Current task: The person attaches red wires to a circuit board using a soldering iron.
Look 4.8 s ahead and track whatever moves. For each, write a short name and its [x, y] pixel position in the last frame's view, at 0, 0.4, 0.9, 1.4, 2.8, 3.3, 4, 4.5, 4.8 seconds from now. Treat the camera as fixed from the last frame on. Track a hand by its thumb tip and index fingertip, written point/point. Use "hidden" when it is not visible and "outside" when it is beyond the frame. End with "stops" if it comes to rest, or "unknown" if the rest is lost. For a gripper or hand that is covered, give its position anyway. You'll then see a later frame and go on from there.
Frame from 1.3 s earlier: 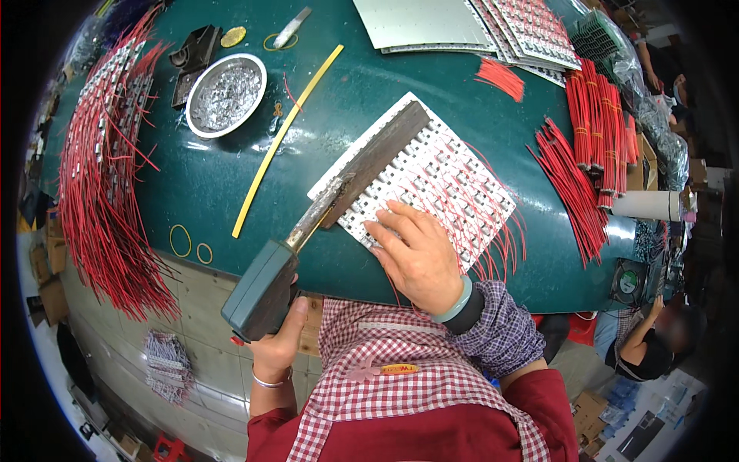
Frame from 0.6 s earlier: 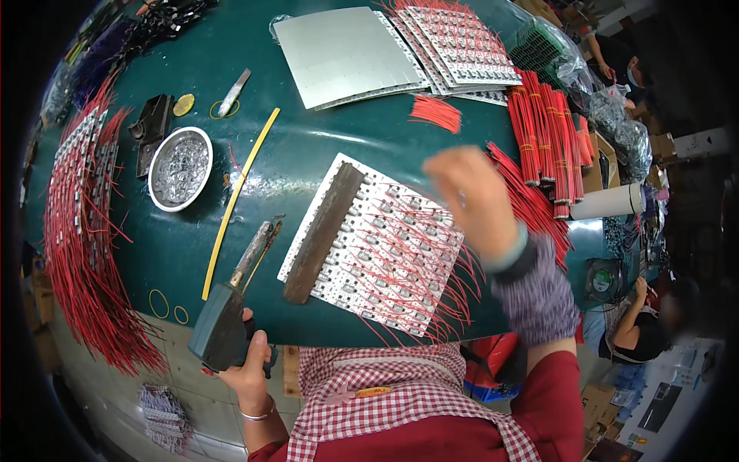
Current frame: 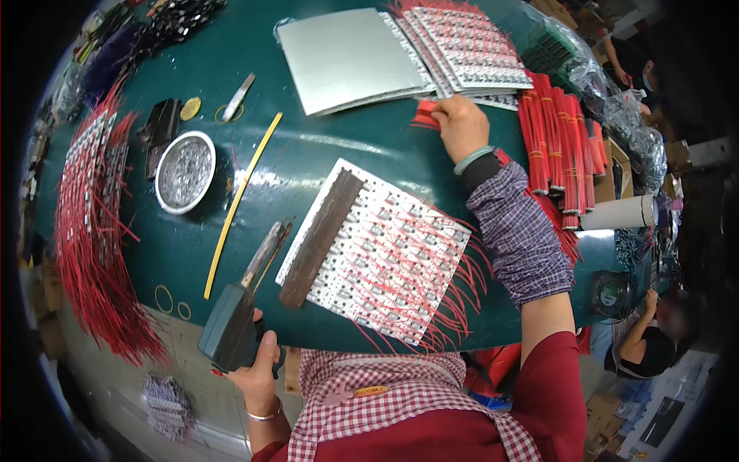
green soldering gun: [236, 312] [247, 323] [265, 347] [281, 350] [274, 354] [279, 354] [284, 353] [282, 350] [271, 353]
small bunch of short red wires: hidden [447, 113] [351, 287] [345, 284] [391, 309] [338, 292] stops
left hand: [268, 334]/[238, 306] [280, 342]/[256, 316] [289, 367]/[269, 343] [300, 369]/[292, 363] [294, 372]/[286, 364] [296, 372]/[287, 365] [298, 372]/[289, 361] [291, 373]/[285, 365] [286, 375]/[280, 369]
right hand: [435, 111]/[438, 109] [451, 115]/[450, 110] [366, 293]/[361, 288] [362, 287]/[356, 282] [408, 312]/[398, 305] [352, 301]/[347, 294] stops

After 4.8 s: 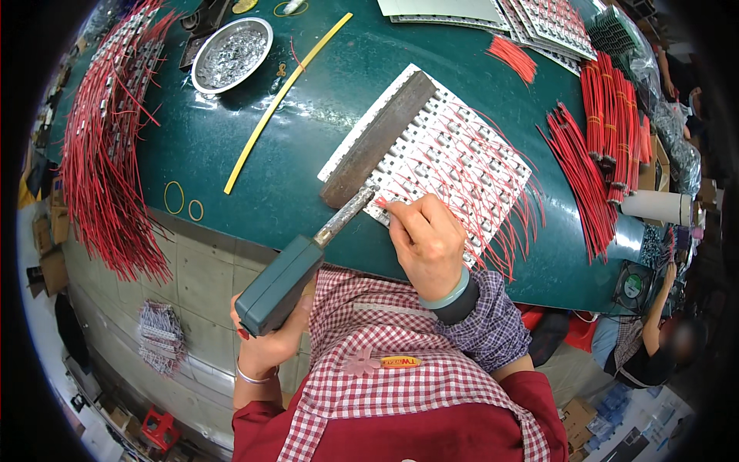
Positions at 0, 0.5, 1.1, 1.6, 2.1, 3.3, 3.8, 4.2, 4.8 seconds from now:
green soldering gun: [291, 271] [288, 271] [290, 282] [298, 282] [287, 287] [293, 285] [294, 286] [299, 283] [277, 279]
small bunch of short red wires: [385, 204] [415, 230] [381, 212] [380, 213] [379, 212] [369, 219] [370, 219] stops
left hand: [304, 300]/[299, 292] [306, 300]/[297, 285] [309, 307]/[302, 295] [311, 308]/[304, 297] [302, 315]/[293, 299] [310, 310]/[302, 297] [309, 309]/[302, 297] [309, 311]/[303, 300] [298, 309]/[285, 281]
right hand: [399, 215]/[394, 208] [433, 238]/[428, 229] [401, 220]/[393, 210] [400, 220]/[393, 212] [398, 219]/[392, 211] [386, 229]/[381, 221] [384, 228]/[381, 218] [383, 229]/[381, 220] [386, 230]/[387, 224]

